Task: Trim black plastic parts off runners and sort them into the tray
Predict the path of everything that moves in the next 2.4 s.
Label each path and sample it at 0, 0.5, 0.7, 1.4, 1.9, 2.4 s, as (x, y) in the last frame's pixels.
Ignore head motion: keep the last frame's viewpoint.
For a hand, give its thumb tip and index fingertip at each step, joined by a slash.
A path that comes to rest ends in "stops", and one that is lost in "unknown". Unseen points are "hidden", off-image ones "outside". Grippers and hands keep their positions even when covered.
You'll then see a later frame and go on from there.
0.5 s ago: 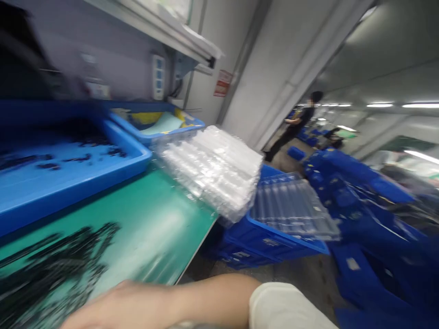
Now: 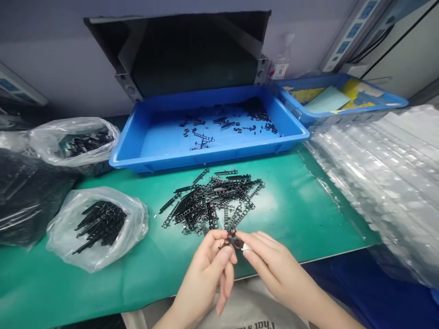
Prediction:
black plastic runner strip: (230, 238) (231, 239) (229, 240) (211, 230) (210, 231) (222, 244)
small white-handled trimming knife: (246, 247) (241, 249) (240, 251) (257, 215) (264, 224) (256, 225)
black plastic runner strip: hidden hidden hidden (240, 215) (246, 232) (232, 219)
left hand: (231, 242)/(229, 241) (229, 243)/(228, 241) (229, 241)/(230, 244) (210, 239)/(217, 251) (220, 238)/(219, 250) (238, 244)/(232, 255)
right hand: (247, 251)/(232, 236) (244, 252)/(230, 237) (243, 253)/(230, 237) (254, 218)/(247, 208) (252, 229)/(245, 225) (249, 227)/(240, 214)

